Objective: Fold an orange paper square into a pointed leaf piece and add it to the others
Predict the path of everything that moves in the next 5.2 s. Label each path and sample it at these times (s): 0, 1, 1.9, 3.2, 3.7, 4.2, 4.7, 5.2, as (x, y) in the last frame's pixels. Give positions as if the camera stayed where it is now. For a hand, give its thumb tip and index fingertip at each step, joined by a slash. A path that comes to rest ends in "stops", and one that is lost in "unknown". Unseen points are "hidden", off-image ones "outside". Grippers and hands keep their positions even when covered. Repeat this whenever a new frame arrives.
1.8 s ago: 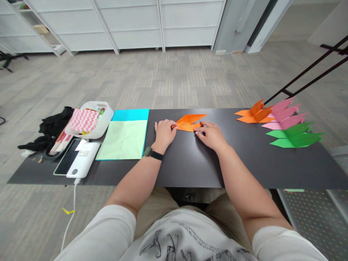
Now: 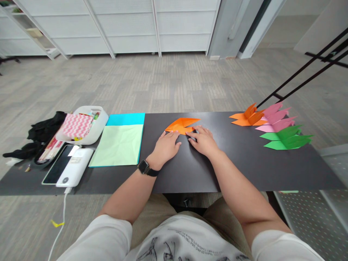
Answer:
orange folded origami paper: (181, 126) (178, 130) (187, 144) (186, 144) (185, 144) (184, 141) stops
left hand: (179, 143)/(181, 135) (174, 136)/(173, 132) (183, 143)/(184, 137) (180, 140)/(181, 135) (180, 139)/(182, 134) (178, 136)/(180, 132) (178, 138)/(183, 137) (180, 139)/(183, 137)
right hand: (190, 139)/(186, 134) (189, 145)/(183, 144) (189, 134)/(186, 134) (186, 139)/(184, 135) (188, 140)/(185, 135) (188, 140)/(185, 136) (189, 136)/(186, 133) (189, 147)/(187, 131)

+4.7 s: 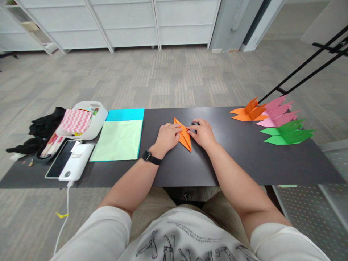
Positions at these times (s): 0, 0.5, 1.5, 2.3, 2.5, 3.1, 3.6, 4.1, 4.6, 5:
left hand: (177, 133)/(183, 132) (179, 134)/(183, 132) (181, 135)/(187, 134) (187, 141)/(188, 128) (187, 141)/(187, 132) (186, 142)/(188, 135) (186, 142)/(189, 135) (186, 143)/(190, 134) (186, 141)/(188, 133) (184, 138)/(182, 123)
right hand: (189, 131)/(186, 128) (189, 142)/(187, 126) (190, 142)/(188, 125) (190, 131)/(186, 125) (190, 130)/(186, 126) (188, 129)/(185, 122) (189, 130)/(184, 122) (191, 129)/(186, 118) (189, 129)/(185, 123) (189, 127)/(188, 122)

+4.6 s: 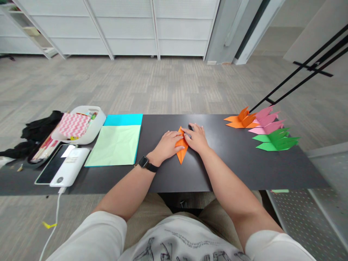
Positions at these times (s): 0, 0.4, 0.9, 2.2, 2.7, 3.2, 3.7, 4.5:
orange folded origami paper: (182, 144) (180, 141) (179, 140) (179, 138) (177, 134) (181, 137) (181, 136) (180, 139)
left hand: (183, 147)/(184, 138) (181, 144)/(180, 129) (180, 141)/(175, 126) (177, 131)/(177, 131) (168, 123)/(168, 125) (171, 135)/(174, 130) (178, 142)/(179, 142) (177, 142)/(175, 144)
right hand: (186, 135)/(182, 129) (186, 133)/(185, 128) (184, 138)/(184, 137) (183, 135)/(184, 137) (184, 140)/(186, 140) (193, 134)/(191, 135) (182, 144)/(181, 140) (184, 140)/(184, 142)

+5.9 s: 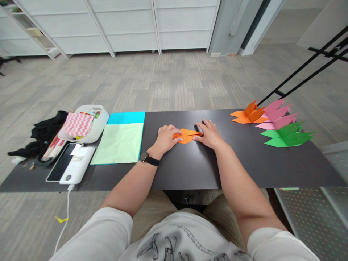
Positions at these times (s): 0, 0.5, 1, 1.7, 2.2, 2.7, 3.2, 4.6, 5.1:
orange folded origami paper: (185, 136) (183, 136) (181, 129) (178, 130) (183, 135) stops
left hand: (180, 139)/(181, 135) (174, 139)/(176, 132) (176, 132)/(181, 131) (175, 134)/(177, 132) (177, 136)/(183, 134) (183, 139)/(184, 136) stops
right hand: (193, 138)/(196, 124) (194, 138)/(190, 132) (190, 135)/(186, 130) (189, 135)/(182, 128) (190, 135)/(184, 133) (186, 137)/(184, 138) (185, 137)/(185, 138) (200, 128)/(210, 113) (186, 134)/(194, 120)

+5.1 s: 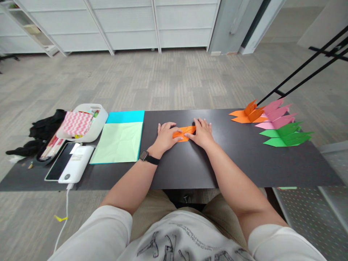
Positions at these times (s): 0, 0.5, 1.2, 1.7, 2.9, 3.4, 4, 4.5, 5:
left hand: (181, 138)/(181, 133) (163, 119)/(166, 120) (174, 135)/(182, 136) (180, 138)/(183, 138) (180, 137)/(179, 136) (176, 134)/(179, 135) (182, 144)/(181, 142) (181, 140)/(181, 141) (181, 139)/(180, 142)
right hand: (185, 133)/(194, 120) (185, 134)/(193, 120) (187, 134)/(190, 121) (188, 137)/(188, 128) (188, 138)/(185, 129) (189, 135)/(185, 132) (189, 143)/(185, 138) (188, 139)/(187, 140) (187, 138)/(188, 140)

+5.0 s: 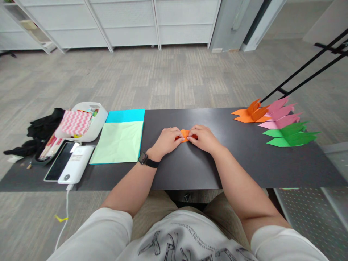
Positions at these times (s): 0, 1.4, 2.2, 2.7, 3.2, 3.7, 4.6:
orange folded origami paper: (185, 135) (188, 135) (188, 134) (183, 135) (184, 136) (186, 135) (187, 142)
left hand: (182, 139)/(181, 142) (184, 140)/(184, 139) (186, 140)/(185, 138) (179, 141)/(180, 131) (176, 142)/(180, 133) (176, 143)/(182, 138) (186, 161)/(190, 152)
right hand: (188, 138)/(189, 140) (193, 139)/(195, 125) (188, 137)/(189, 126) (188, 137)/(189, 125) (188, 137)/(189, 125) (195, 136)/(195, 125) (194, 147)/(191, 140)

